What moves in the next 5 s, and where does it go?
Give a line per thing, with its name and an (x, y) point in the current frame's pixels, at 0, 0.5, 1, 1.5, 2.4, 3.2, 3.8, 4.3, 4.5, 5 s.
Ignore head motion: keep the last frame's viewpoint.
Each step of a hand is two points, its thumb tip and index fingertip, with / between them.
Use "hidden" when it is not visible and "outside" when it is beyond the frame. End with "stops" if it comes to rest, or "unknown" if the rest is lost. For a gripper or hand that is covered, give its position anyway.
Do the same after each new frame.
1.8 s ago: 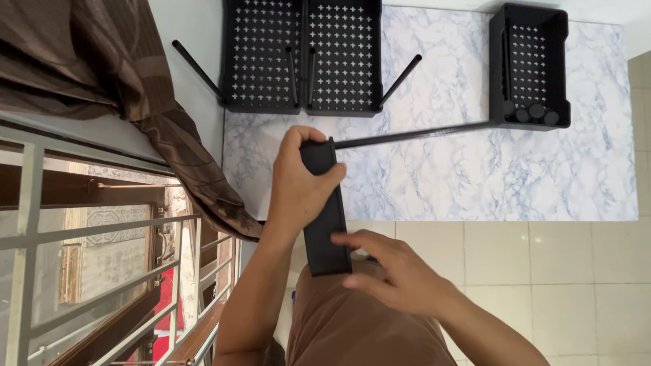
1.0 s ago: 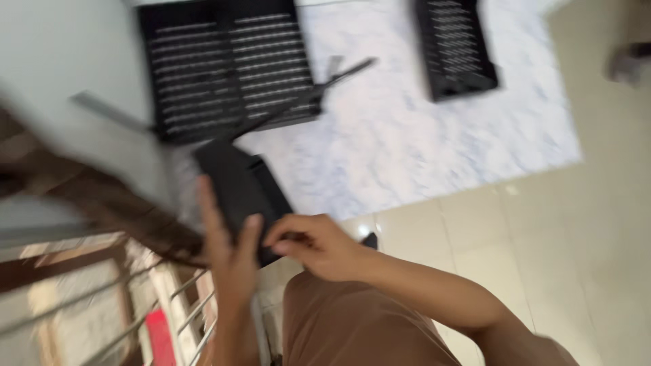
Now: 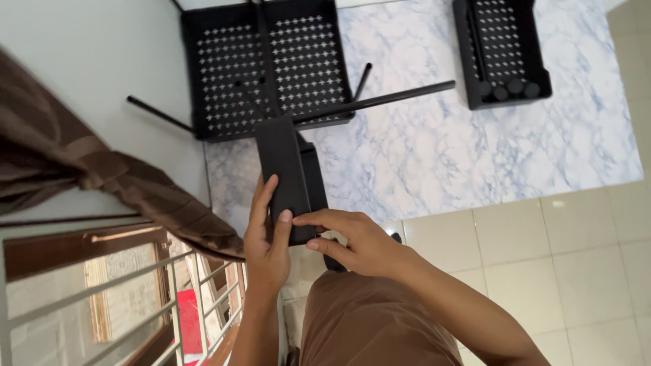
black rod: hidden hidden hidden hidden (454, 50) (452, 50) (448, 54) (475, 51) (500, 80) (501, 152)
left hand: (286, 211)/(275, 177) (281, 229)/(269, 197) (336, 246)/(342, 242) (466, 164)/(465, 154) (475, 143)/(456, 113) (473, 143)/(455, 113) (471, 144)/(454, 114) (475, 143)/(458, 115) (488, 132)/(469, 114) (477, 150)/(463, 139)
right hand: (311, 245)/(298, 221) (310, 243)/(296, 216) (369, 216)/(353, 197) (476, 155)/(465, 153) (459, 91)/(463, 73) (450, 81)/(455, 71) (447, 78)/(451, 78) (489, 68)/(481, 64) (514, 86)/(499, 91) (521, 158)/(519, 174)

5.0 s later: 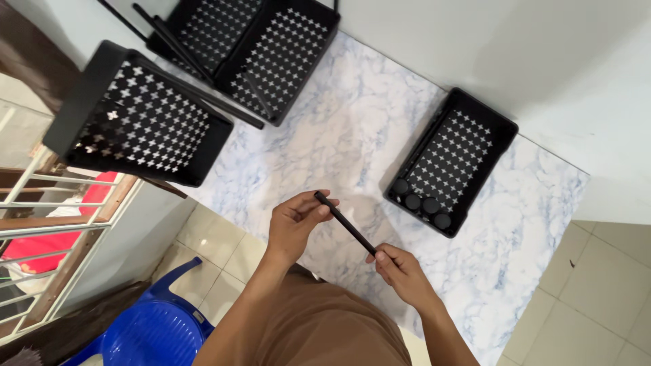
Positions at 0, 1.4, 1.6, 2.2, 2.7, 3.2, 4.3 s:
black perforated plastic basket: (137, 117) (137, 117) (137, 117) (147, 102) (157, 126) (152, 154) (163, 175)
black rod: (198, 93) (198, 93) (198, 93) (239, 82) (242, 79) (242, 103) (260, 156)
black rod: (351, 229) (181, 134) (168, 124) (250, 145) (254, 155) (205, 124) (205, 124)
left hand: (323, 208)/(326, 193) (24, 158)/(49, 169) (26, 142)/(59, 128) (134, 63)/(133, 2) (148, 87)/(127, 33) (136, 107)/(131, 65) (155, 139)/(142, 94)
right hand: (378, 252)/(369, 264) (204, 155)/(213, 155) (195, 148)/(204, 149) (268, 164)/(272, 153) (271, 174)/(275, 165) (215, 170)/(220, 163) (167, 122)/(180, 121)

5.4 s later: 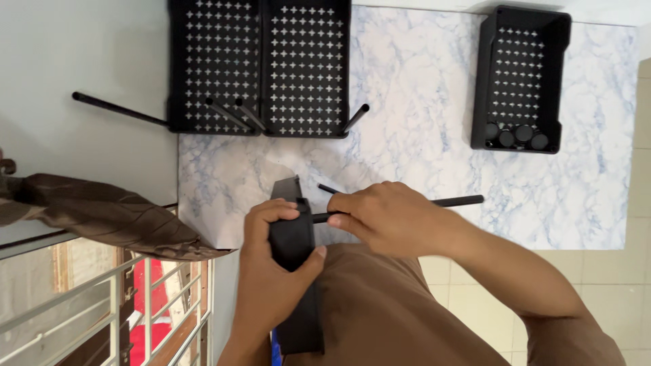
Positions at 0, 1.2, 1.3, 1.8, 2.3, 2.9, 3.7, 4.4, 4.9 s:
black perforated plastic basket: (296, 269) (282, 263) (282, 263) (286, 266) (307, 269) (303, 266) (295, 262) (290, 259) (289, 259)
black rod: (398, 208) (374, 196) (375, 196) (383, 201) (415, 212) (410, 212) (399, 208) (387, 207) (386, 201)
left hand: (319, 250)/(290, 214) (296, 240)/(268, 206) (298, 239)/(270, 206) (307, 244)/(278, 209) (333, 251)/(305, 215) (326, 248)/(301, 212) (318, 243)/(291, 207) (311, 240)/(287, 205) (311, 237)/(286, 202)
right hand: (334, 224)/(344, 222) (380, 198)/(405, 190) (380, 199)/(404, 195) (386, 208)/(389, 200) (333, 229)/(337, 215) (358, 226)/(365, 210) (365, 218)/(373, 204) (387, 210)/(398, 208) (414, 202)/(428, 198)

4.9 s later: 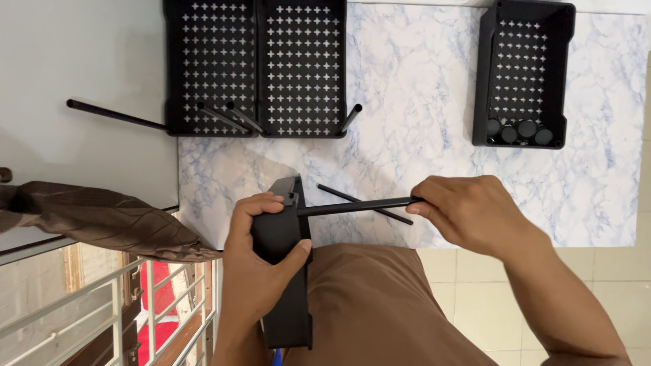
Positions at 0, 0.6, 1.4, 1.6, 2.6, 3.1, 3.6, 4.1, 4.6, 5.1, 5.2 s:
black perforated plastic basket: (284, 265) (307, 274) (300, 277) (303, 277) (299, 283) (305, 293) (306, 291) (302, 289) (300, 288) (293, 286) (294, 284)
black rod: (384, 203) (421, 224) (412, 215) (414, 215) (405, 217) (414, 229) (414, 231) (409, 228) (404, 226) (395, 219) (397, 217)
left hand: (305, 243)/(280, 208) (335, 257)/(313, 220) (328, 254)/(302, 219) (328, 254)/(302, 219) (321, 257)/(295, 223) (330, 267)/(305, 233) (333, 273)/(306, 238) (329, 267)/(303, 235) (324, 265)/(300, 233) (310, 261)/(284, 229) (311, 261)/(285, 229)
right hand: (409, 206)/(424, 202) (352, 240)/(356, 221) (356, 232)/(369, 217) (365, 229)/(379, 216) (424, 222)/(444, 221) (378, 248)/(384, 225) (336, 246)/(340, 235) (350, 247)/(356, 224) (360, 236)/(380, 234) (380, 229)/(404, 221) (382, 227)/(402, 218)

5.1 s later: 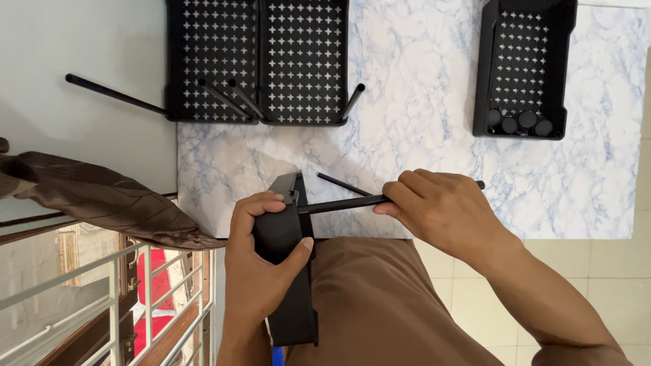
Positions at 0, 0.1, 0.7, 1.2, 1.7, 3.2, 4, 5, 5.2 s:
black perforated plastic basket: (288, 261) (288, 260) (286, 259) (287, 250) (287, 217) (259, 208) stops
black rod: (392, 197) (393, 195) (385, 189) (390, 174) (399, 135) (305, 68) hidden (289, 77) (289, 77)
black rod: (358, 191) (358, 191) (358, 191) (358, 191) (358, 191) (441, 342) outside outside outside
left hand: (306, 240)/(279, 207) (307, 240)/(280, 207) (305, 235)/(278, 203) (304, 219)/(277, 186) (305, 178)/(277, 147) (278, 309)/(238, 282) (309, 348)/(296, 338) outside/(333, 355) (322, 360)/(316, 348)
right hand: (376, 208)/(400, 199) (379, 205)/(399, 197) (404, 198)/(423, 187) (418, 175)/(424, 165) (389, 192)/(389, 182) (423, 304)/(409, 293) (466, 313)/(459, 303) (417, 332)/(405, 322) (417, 339)/(402, 325)

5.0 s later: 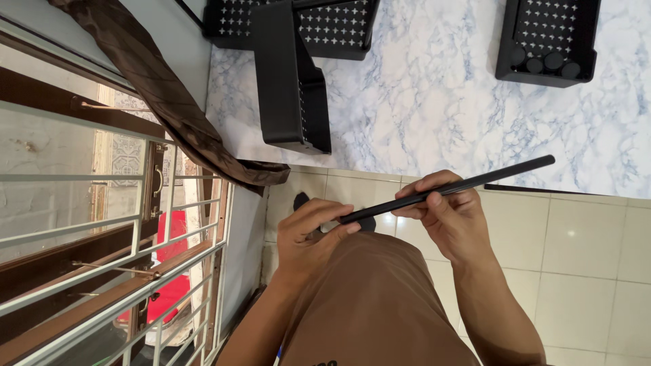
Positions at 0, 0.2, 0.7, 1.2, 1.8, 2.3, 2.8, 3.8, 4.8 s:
black rod: (323, 2) (323, 2) (323, 2) (323, 2) (405, 17) (416, 31) (413, 28) (405, 30) (403, 33)
black rod: (439, 191) (425, 193) (421, 197) (524, 194) (408, 134) (391, 98) (385, 79) (383, 70) (397, 80)
left hand: (357, 228)/(351, 207) (339, 220)/(335, 202) (312, 202)/(310, 187) (368, 205)/(365, 182) (300, 105)/(274, 60) (314, 106)/(296, 52) (308, 100)/(298, 63) (310, 92)/(306, 65) (319, 91)/(312, 69)
right hand: (434, 194)/(422, 188) (433, 195)/(420, 185) (485, 201)/(469, 187) (477, 202)/(466, 198) (395, 156)/(392, 142) (384, 143)/(378, 122) (374, 138)/(369, 114) (356, 127)/(357, 113) (332, 135)/(335, 124)

